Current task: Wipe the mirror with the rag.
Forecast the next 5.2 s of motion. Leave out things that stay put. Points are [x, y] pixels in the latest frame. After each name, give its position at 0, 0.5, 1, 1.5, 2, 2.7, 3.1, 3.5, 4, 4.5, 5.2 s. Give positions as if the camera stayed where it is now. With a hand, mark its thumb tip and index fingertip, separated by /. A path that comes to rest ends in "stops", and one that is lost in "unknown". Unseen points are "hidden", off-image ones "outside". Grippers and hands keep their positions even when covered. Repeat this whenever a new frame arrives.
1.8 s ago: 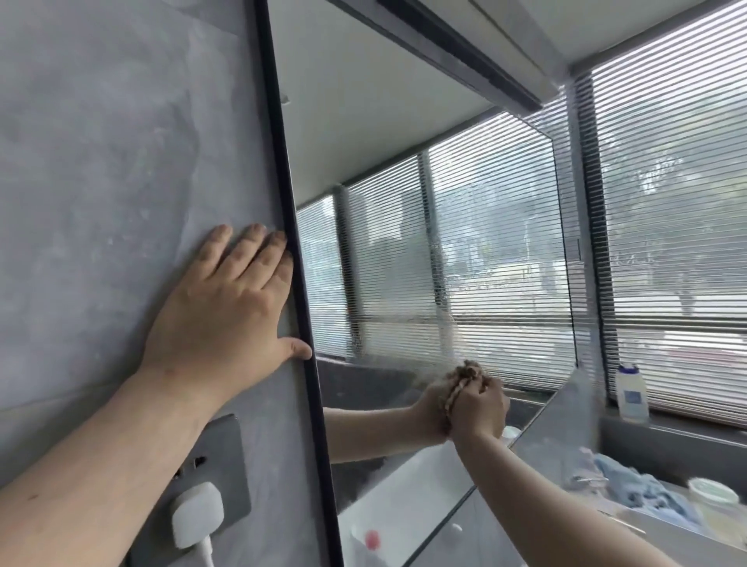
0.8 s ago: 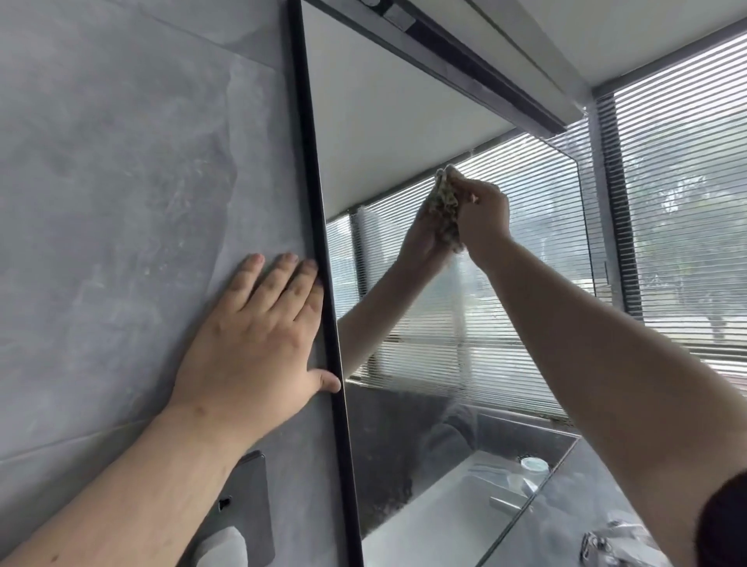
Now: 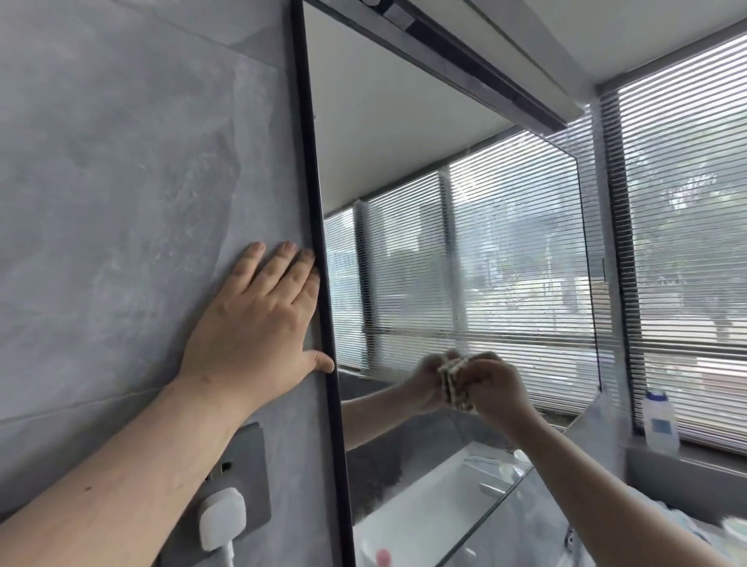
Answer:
checkered rag: [458, 383] [431, 226] [429, 373] [406, 297] [368, 226] [346, 250] [347, 257] [360, 411] [360, 358] [386, 527] [430, 387]
left hand: [327, 371]/[296, 279] [330, 366]/[297, 272] [328, 367]/[299, 272] [333, 365]/[299, 272] [329, 364]/[298, 269] [329, 364]/[298, 269] [327, 366]/[285, 259] [328, 366]/[300, 279] [328, 379]/[303, 283] [325, 382]/[305, 305] [326, 386]/[306, 307]
right hand: [469, 392]/[455, 383] [438, 214]/[425, 198] [428, 385]/[422, 363] [412, 297]/[404, 285] [372, 221]/[365, 192] [348, 246]/[343, 217] [349, 258]/[339, 226] [364, 418]/[355, 384] [373, 361]/[361, 330] [385, 545]/[374, 525] [438, 382]/[430, 360]

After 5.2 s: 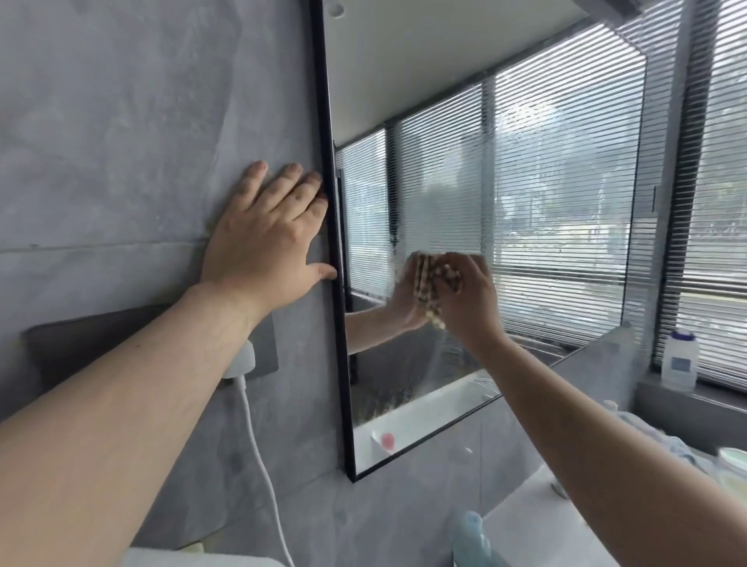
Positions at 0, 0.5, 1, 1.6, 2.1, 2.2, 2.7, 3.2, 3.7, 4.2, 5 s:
checkered rag: [434, 286] [436, 402] [425, 403] [357, 345] [373, 381] [379, 391] [392, 269] [380, 266] [365, 186] [366, 150] outside
left hand: [330, 270]/[312, 192] [328, 269]/[311, 194] [332, 267]/[314, 192] [333, 267]/[315, 194] [329, 271]/[313, 200] [327, 273]/[311, 201] [327, 277]/[309, 206] [330, 280]/[308, 193] [322, 203]/[295, 93] [321, 203]/[299, 95] [342, 135]/outside
right hand: [443, 282]/[437, 261] [441, 408]/[437, 391] [430, 404]/[432, 394] [363, 341]/[357, 325] [365, 396]/[360, 377] [372, 417]/[364, 394] [388, 288]/[379, 260] [367, 289]/[361, 264] [360, 206]/[350, 175] [356, 181]/[352, 146] outside

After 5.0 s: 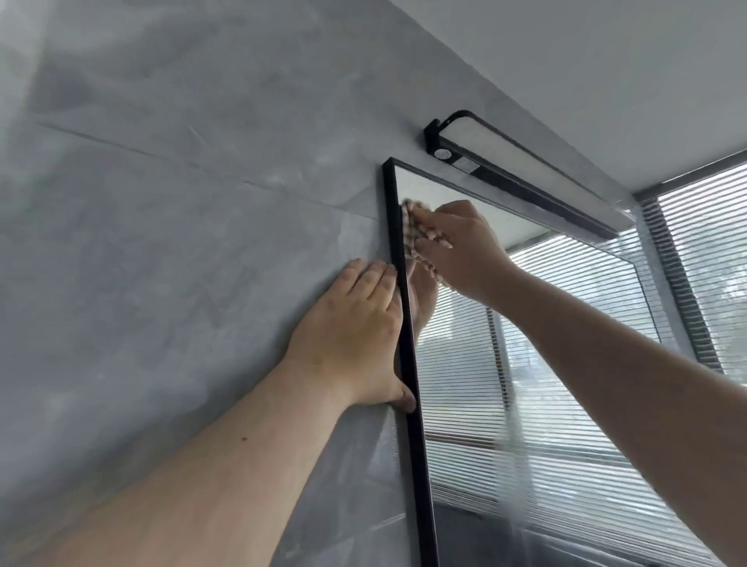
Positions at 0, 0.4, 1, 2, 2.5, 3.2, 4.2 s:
checkered rag: [420, 236] [432, 353] [410, 208] [445, 317] [471, 367] [455, 351] [451, 384]
left hand: [430, 398]/[404, 263] [430, 398]/[405, 264] [434, 394]/[408, 263] [432, 401]/[405, 267] [432, 404]/[404, 272] [428, 407]/[402, 274] [424, 412]/[394, 294]
right hand: [422, 238]/[413, 207] [436, 369]/[425, 341] [413, 202]/[404, 178] [449, 326]/[441, 293] [472, 352]/[469, 330] [465, 338]/[463, 304] [451, 381]/[449, 340]

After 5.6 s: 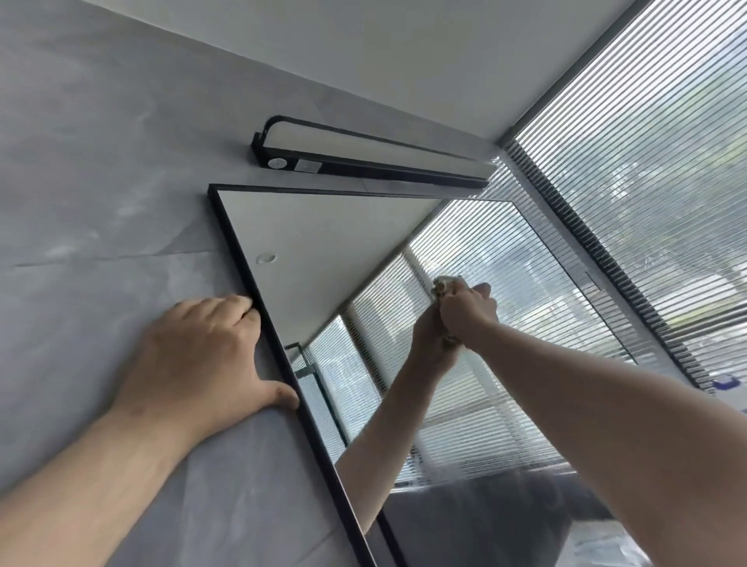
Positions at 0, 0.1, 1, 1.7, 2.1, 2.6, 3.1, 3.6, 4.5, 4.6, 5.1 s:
checkered rag: [446, 302] [425, 290] [365, 205] [438, 290] [381, 250] [420, 284] [334, 235] [388, 266] [469, 369] [470, 370] [361, 351]
left hand: [303, 400]/[237, 345] [296, 390]/[235, 349] [280, 329]/[226, 232] [283, 336]/[227, 237] [282, 333]/[228, 235] [281, 332]/[228, 238] [282, 331]/[230, 236] [281, 333]/[228, 239] [280, 335]/[232, 257] stops
right hand: [453, 297]/[444, 292] [432, 287]/[421, 278] [370, 202]/[359, 192] [430, 273]/[436, 276] [376, 223]/[378, 233] [419, 255]/[419, 265] [333, 216]/[334, 195] [382, 245]/[383, 233] [465, 341]/[472, 323] [463, 343]/[472, 329] [365, 366]/[349, 297]

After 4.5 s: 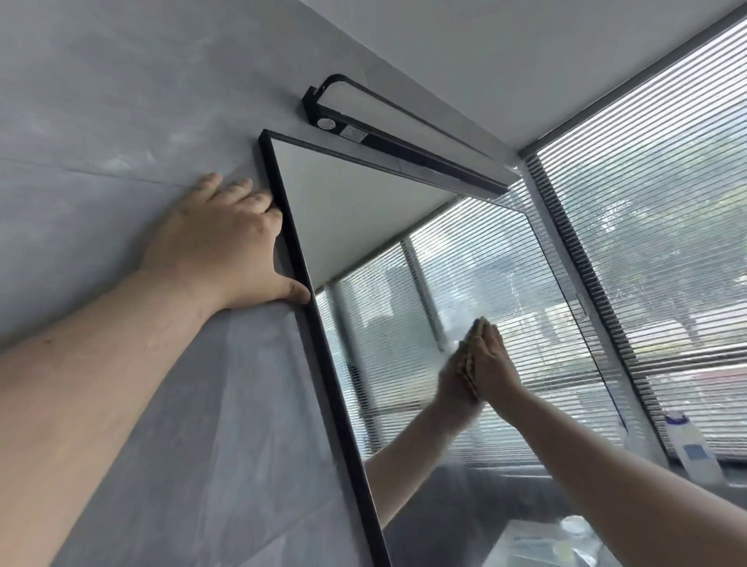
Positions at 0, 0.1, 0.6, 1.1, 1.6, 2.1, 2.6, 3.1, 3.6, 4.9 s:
checkered rag: [470, 365] [471, 365] [386, 328] [371, 415] [318, 252] [322, 254] [320, 232] [291, 184] [404, 214] [309, 222]
left hand: [319, 296]/[275, 210] [319, 298]/[274, 211] [319, 297]/[275, 212] [318, 298]/[280, 224] [319, 301]/[268, 203] [320, 300]/[279, 202] [323, 299]/[284, 208] [322, 298]/[283, 213] [319, 301]/[278, 220] [322, 295]/[276, 231]
right hand: [473, 337]/[481, 321] [471, 339]/[478, 328] [390, 342]/[382, 273] [385, 438]/[359, 360] [323, 269]/[305, 205] [325, 262]/[306, 199] [324, 235]/[312, 182] [284, 166]/[287, 131] [388, 201]/[398, 192] [298, 212]/[303, 168]

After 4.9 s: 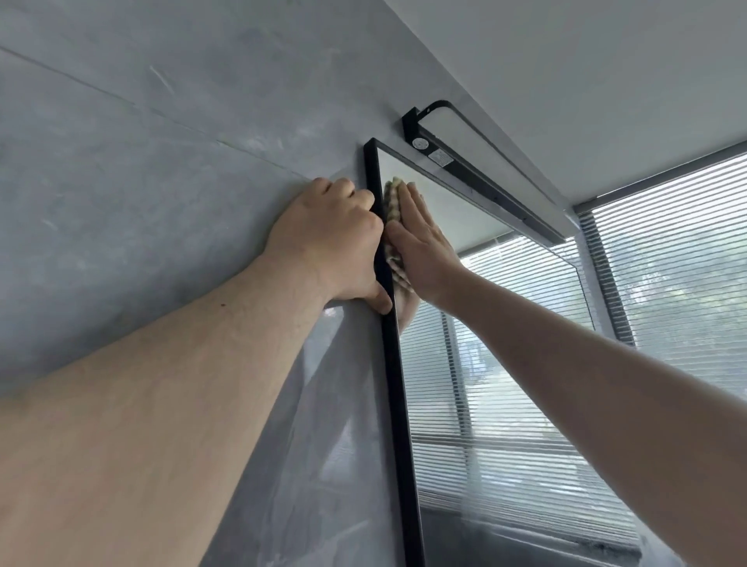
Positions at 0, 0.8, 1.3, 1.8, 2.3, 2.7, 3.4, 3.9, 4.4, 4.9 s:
checkered rag: [396, 231] [399, 263] [384, 177] [454, 233] [446, 219] [483, 243] [500, 248] [508, 252] [502, 254] [501, 261]
left hand: [402, 305]/[365, 233] [398, 308]/[365, 239] [397, 305]/[364, 233] [398, 307]/[364, 236] [399, 309]/[360, 240] [395, 306]/[363, 237] [359, 167]/[369, 170] [359, 173]/[365, 174] [357, 179]/[363, 179] [367, 170]/[351, 181]
right hand: [390, 221]/[401, 180] [395, 263]/[398, 215] [382, 167]/[384, 131] [455, 210]/[446, 217] [445, 196]/[449, 175] [485, 219]/[480, 229] [502, 232]/[498, 238] [512, 238]/[509, 240] [499, 234]/[491, 234] [499, 242]/[495, 247]

